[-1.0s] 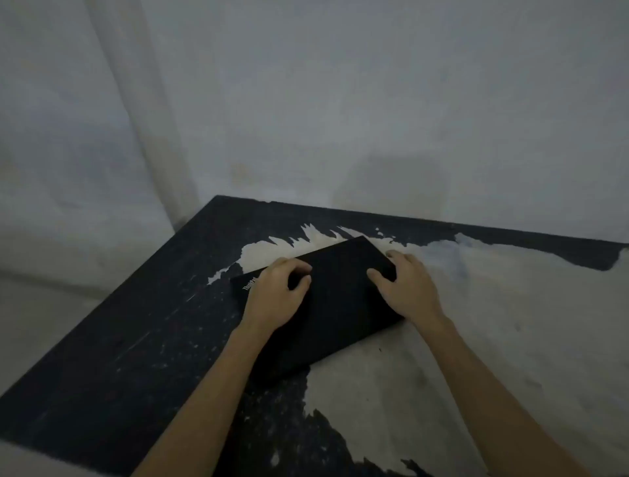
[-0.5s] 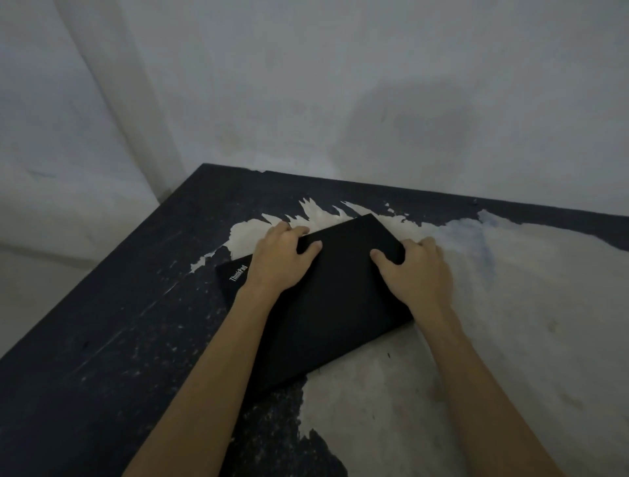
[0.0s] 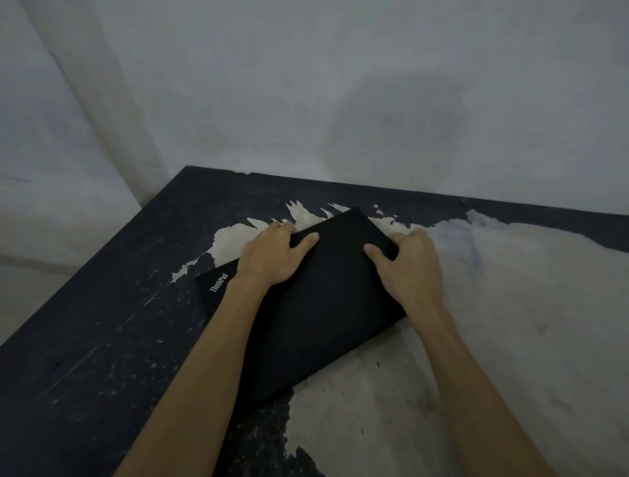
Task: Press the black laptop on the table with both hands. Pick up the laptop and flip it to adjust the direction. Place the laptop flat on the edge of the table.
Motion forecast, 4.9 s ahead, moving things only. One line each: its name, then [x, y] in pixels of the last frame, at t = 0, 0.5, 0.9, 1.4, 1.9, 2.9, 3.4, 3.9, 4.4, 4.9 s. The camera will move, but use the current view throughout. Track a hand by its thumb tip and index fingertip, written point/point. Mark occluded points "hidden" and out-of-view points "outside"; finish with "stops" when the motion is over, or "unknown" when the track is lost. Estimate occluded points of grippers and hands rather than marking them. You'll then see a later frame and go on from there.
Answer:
black ThinkPad laptop: [310, 305] [295, 311] [305, 275] [336, 286] [353, 341] [339, 277] [369, 234] [453, 250] [448, 266] [439, 272]
left hand: [315, 232]/[295, 242] [302, 212]/[281, 251] [261, 189]/[259, 234] [295, 198]/[305, 218] [325, 203]/[317, 224] [256, 157]/[231, 210] [255, 166]/[270, 197] [348, 200]/[358, 213] [368, 218]/[370, 232] [367, 229]/[367, 241]
right hand: [367, 244]/[387, 256] [363, 234]/[375, 230] [372, 213]/[405, 198] [411, 201]/[439, 186] [370, 224]/[374, 197] [407, 212]/[393, 207] [469, 181]/[458, 180] [556, 203]/[538, 208] [531, 225]/[528, 235] [511, 238]/[514, 259]

